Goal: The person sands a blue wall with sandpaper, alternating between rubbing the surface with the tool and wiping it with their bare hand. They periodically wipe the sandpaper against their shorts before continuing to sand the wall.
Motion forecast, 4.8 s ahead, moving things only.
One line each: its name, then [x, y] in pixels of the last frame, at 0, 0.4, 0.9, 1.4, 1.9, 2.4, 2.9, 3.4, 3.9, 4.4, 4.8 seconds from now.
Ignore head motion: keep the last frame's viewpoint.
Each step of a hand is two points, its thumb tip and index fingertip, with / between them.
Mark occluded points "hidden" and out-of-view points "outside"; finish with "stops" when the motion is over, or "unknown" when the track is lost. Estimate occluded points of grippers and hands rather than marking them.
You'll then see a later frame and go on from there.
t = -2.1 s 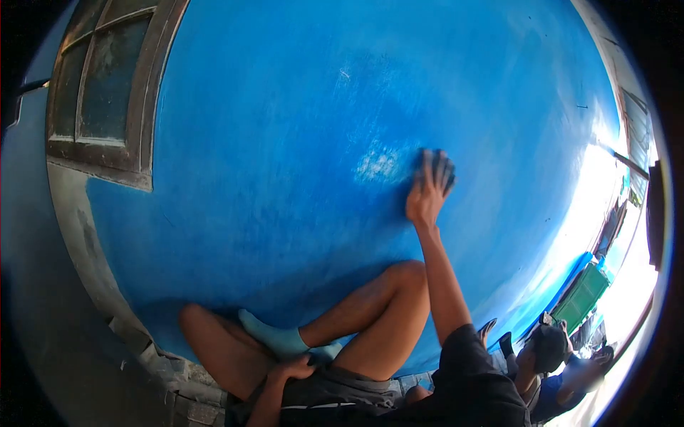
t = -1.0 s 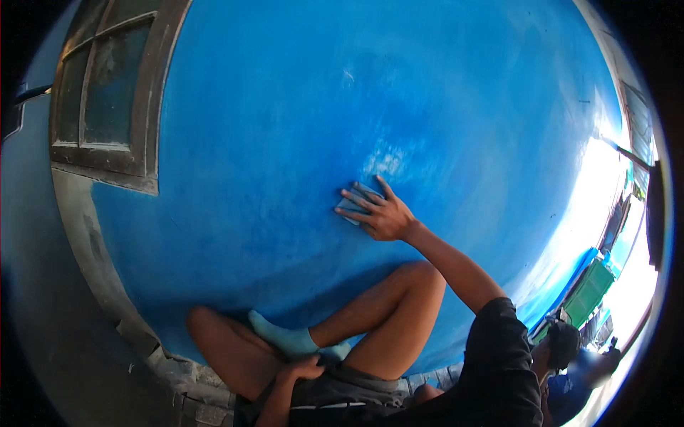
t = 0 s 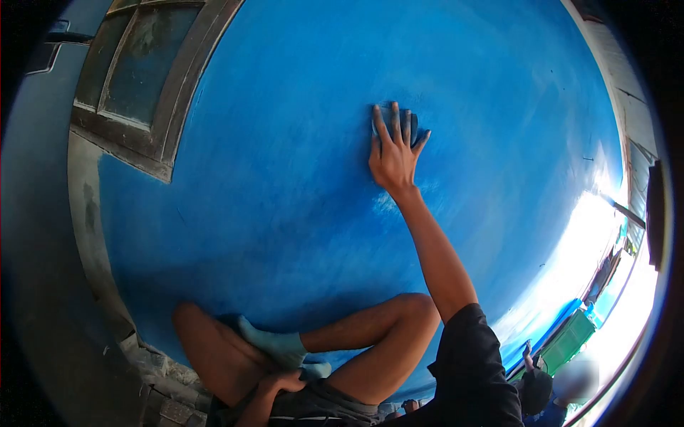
folded dark sandpaper: [395, 126] [392, 112] [395, 123] [415, 157] [427, 216] [452, 232] [368, 194] [468, 226] [438, 117] [407, 84] [482, 160]
left hand: [307, 383]/[298, 371] [307, 384]/[299, 373] [302, 384]/[302, 374] [301, 385]/[300, 374] [299, 383]/[297, 371] [294, 384]/[287, 379] [290, 384]/[287, 377] [299, 384]/[292, 376] stops
right hand: [382, 131]/[385, 104] [372, 121]/[376, 94] [372, 130]/[373, 104] [397, 169]/[397, 143] [411, 215]/[419, 194] [447, 213]/[462, 200] [368, 194]/[362, 169] [462, 208]/[480, 203] [419, 111]/[436, 95] [389, 97]/[388, 72] [462, 145]/[473, 143]

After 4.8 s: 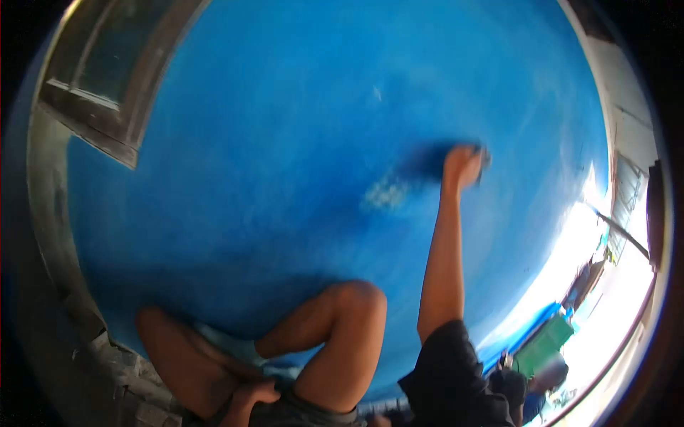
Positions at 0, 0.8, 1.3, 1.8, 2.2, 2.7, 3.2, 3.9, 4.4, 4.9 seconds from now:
folded dark sandpaper: [478, 160] [440, 194] [507, 204] [468, 191] [465, 192] [450, 193] [447, 186] [443, 177] [467, 177] [476, 180]
left hand: [278, 395]/[274, 384] [275, 389]/[265, 384] [279, 373]/[274, 358] [297, 243]/[286, 215] [326, 207]/[316, 176] [391, 158]/[389, 110] unknown
right hand: [458, 143]/[469, 142] [438, 190]/[450, 169] [501, 197]/[516, 185] [456, 192]/[470, 174] [454, 189]/[469, 171] [442, 185]/[461, 170] unknown

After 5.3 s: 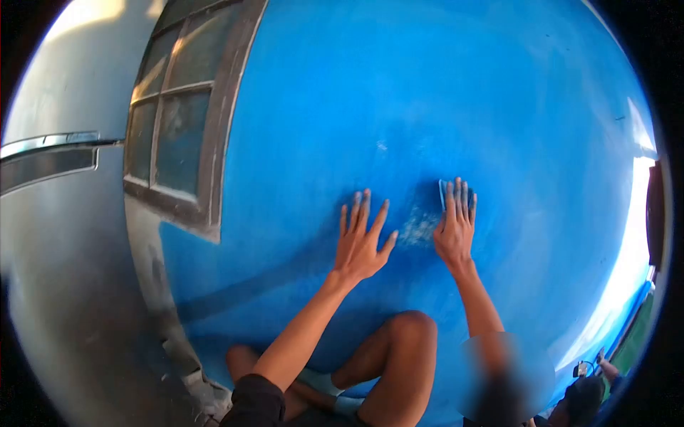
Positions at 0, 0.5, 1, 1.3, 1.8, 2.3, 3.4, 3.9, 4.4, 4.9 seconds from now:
folded dark sandpaper: [456, 197] [484, 196] [470, 196] [467, 201] [468, 202] [475, 210] [455, 209] [442, 217] [443, 224] [469, 207]
right hand: [453, 214]/[455, 184] [471, 206]/[482, 178] [475, 213]/[481, 184] [465, 218]/[463, 189] [467, 217]/[468, 187] [467, 220]/[468, 191] [441, 236]/[433, 212] [425, 243]/[417, 216] [434, 231]/[439, 207] [443, 205]/[469, 189]

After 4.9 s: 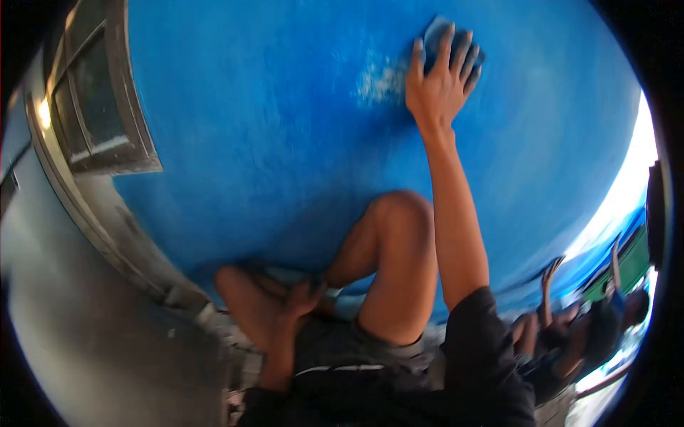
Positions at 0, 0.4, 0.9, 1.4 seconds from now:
folded dark sandpaper: [452, 48] [452, 51] [451, 56] [356, 66]
left hand: [325, 284]/[318, 277] [333, 287]/[322, 276] [331, 292]/[323, 277] [330, 298]/[322, 279]
right hand: [412, 46]/[447, 25] [424, 36]/[463, 29] [427, 46]/[453, 29] [346, 84]/[335, 53]

